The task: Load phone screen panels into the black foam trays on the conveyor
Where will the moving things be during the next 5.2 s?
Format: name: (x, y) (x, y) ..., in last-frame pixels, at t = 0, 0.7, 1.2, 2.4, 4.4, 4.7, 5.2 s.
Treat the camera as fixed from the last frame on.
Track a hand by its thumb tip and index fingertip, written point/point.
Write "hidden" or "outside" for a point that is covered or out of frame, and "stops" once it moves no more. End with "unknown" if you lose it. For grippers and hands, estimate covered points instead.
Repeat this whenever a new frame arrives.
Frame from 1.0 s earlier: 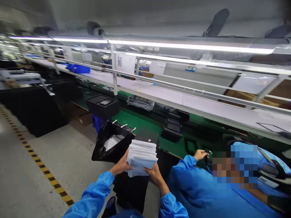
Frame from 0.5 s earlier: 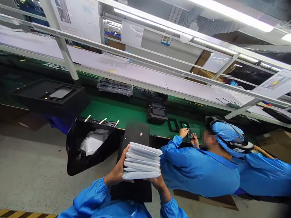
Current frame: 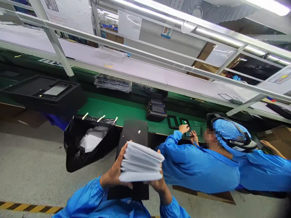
stack of black plastic frames: hidden hidden hidden (114, 170) (116, 144) (115, 151) (122, 173)
bundle of white protective sleeves: (141, 163) (139, 166) (141, 167) (136, 173) (138, 141) (135, 139) (129, 139)
left hand: (129, 192)/(125, 144) (127, 191)/(123, 147) (130, 194)/(128, 148) (117, 196)/(120, 148) (108, 147)/(124, 153) (108, 174)/(127, 156) (118, 178)/(122, 164)
right hand: (145, 183)/(156, 150) (143, 187)/(150, 154) (143, 192)/(152, 160) (146, 173)/(140, 168) (149, 131)/(155, 129) (144, 128)/(151, 125) (136, 128)/(141, 130)

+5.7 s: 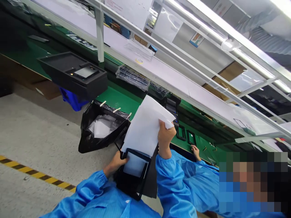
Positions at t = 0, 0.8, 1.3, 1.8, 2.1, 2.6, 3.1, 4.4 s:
stack of black plastic frames: (117, 160) (82, 142) (50, 138) (77, 123) (89, 117) (78, 119) (106, 100) (103, 100)
bundle of white protective sleeves: (146, 128) (117, 110) (105, 118) (96, 122) stops
white protective sleeve: hidden hidden hidden hidden hidden hidden (92, 74) (145, 84)
right hand: (160, 119)/(160, 119) (124, 94)/(126, 97) unknown

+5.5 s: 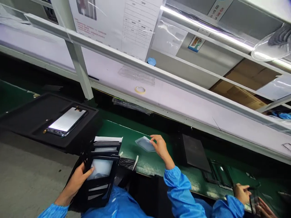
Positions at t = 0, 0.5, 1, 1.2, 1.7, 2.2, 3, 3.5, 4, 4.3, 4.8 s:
stack of black plastic frames: (100, 174) (100, 174) (112, 167) (116, 166) (108, 171) (102, 173) (94, 182) (106, 189) (177, 175) (188, 164) (188, 172)
white protective sleeve: (146, 144) (141, 141) (142, 153) (145, 153) stops
white protective sleeve: (108, 140) (110, 141) (124, 147) (127, 148) (130, 154) (138, 154) stops
left hand: (98, 163)/(96, 158) (95, 169)/(93, 164) (109, 159)/(109, 153) (113, 158)/(113, 152) (108, 161)/(107, 160) (101, 161)/(102, 156) (94, 171)/(92, 165) unknown
right hand: (150, 140)/(150, 141) (149, 137)/(148, 138) (148, 138)/(145, 138) (136, 144)/(133, 145) (137, 148)/(136, 151) (148, 144)/(146, 148) (101, 177)/(111, 160) (105, 210)/(112, 198) (184, 188)/(183, 182) (217, 192)/(198, 178) (196, 192)/(191, 183)

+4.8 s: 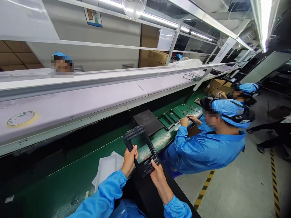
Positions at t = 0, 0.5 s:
stack of black plastic frames: (141, 151) (144, 157)
left hand: (138, 145)/(135, 149) (139, 162)/(140, 163)
right hand: (153, 160)/(150, 154) (145, 167)/(153, 140)

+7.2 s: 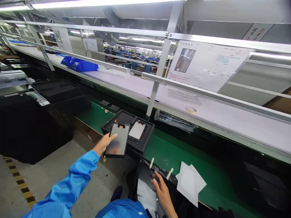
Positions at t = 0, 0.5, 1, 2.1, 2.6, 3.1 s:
phone screen panel: (118, 140) (121, 124) (123, 125) stops
phone screen panel: (104, 103) (104, 103) (104, 103) (112, 105) (106, 106) (95, 107)
phone screen panel: (114, 108) (114, 108) (114, 108) (123, 110) (101, 101) (138, 133)
left hand: (119, 134)/(118, 135) (122, 118)/(122, 119) (109, 116)/(109, 113) (109, 105)/(107, 104) unknown

